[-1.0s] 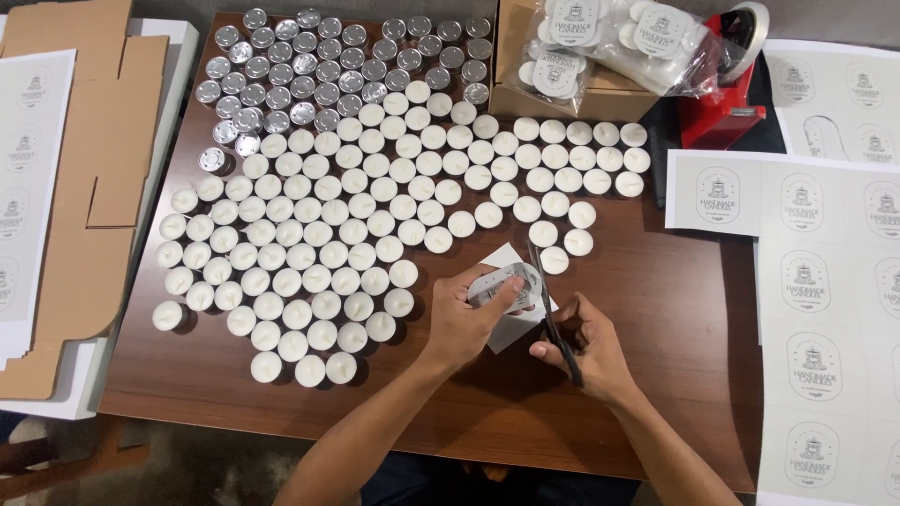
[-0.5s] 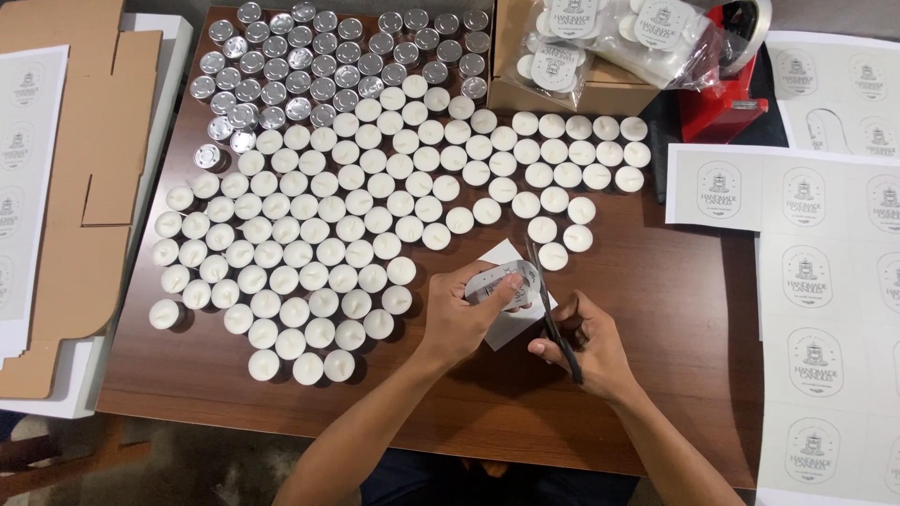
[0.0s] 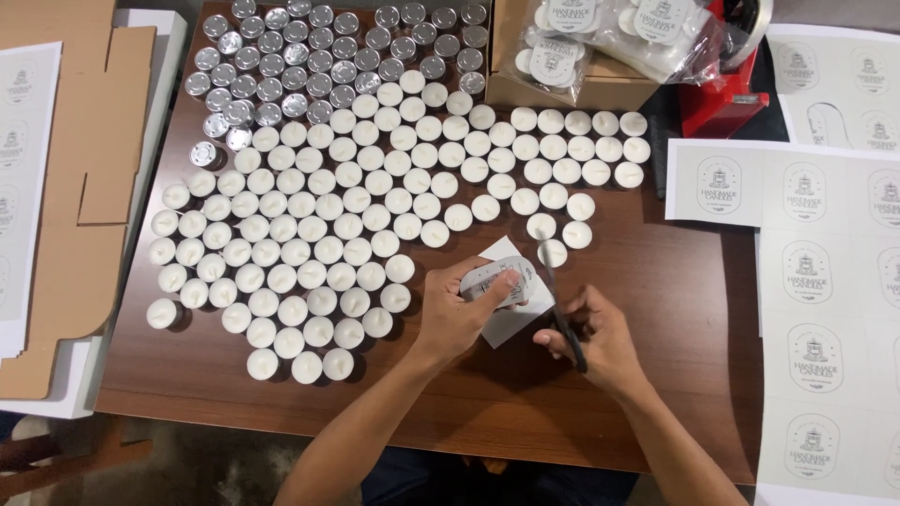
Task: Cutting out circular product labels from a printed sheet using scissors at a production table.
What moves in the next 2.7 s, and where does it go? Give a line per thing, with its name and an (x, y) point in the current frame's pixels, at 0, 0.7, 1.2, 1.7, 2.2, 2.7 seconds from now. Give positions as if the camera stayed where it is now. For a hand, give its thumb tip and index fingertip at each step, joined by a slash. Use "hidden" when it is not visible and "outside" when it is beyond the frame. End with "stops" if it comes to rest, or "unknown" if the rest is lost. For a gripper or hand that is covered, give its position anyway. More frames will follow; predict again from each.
black-handled scissors: (558, 313) (561, 321) (541, 312) (686, 290) (722, 300) (722, 300)
oval printed label: (498, 280) (479, 274) (475, 271) (474, 276) stops
left hand: (516, 278)/(516, 281) (475, 264)/(490, 268) (475, 265)/(483, 278) (472, 267)/(474, 282) (474, 270)/(485, 279) (475, 271)/(480, 286)
right hand: (537, 334)/(562, 317) (590, 348)/(583, 294) (542, 336)/(561, 306) (675, 298)/(691, 298) (630, 305)/(642, 295) (515, 361)/(513, 326)

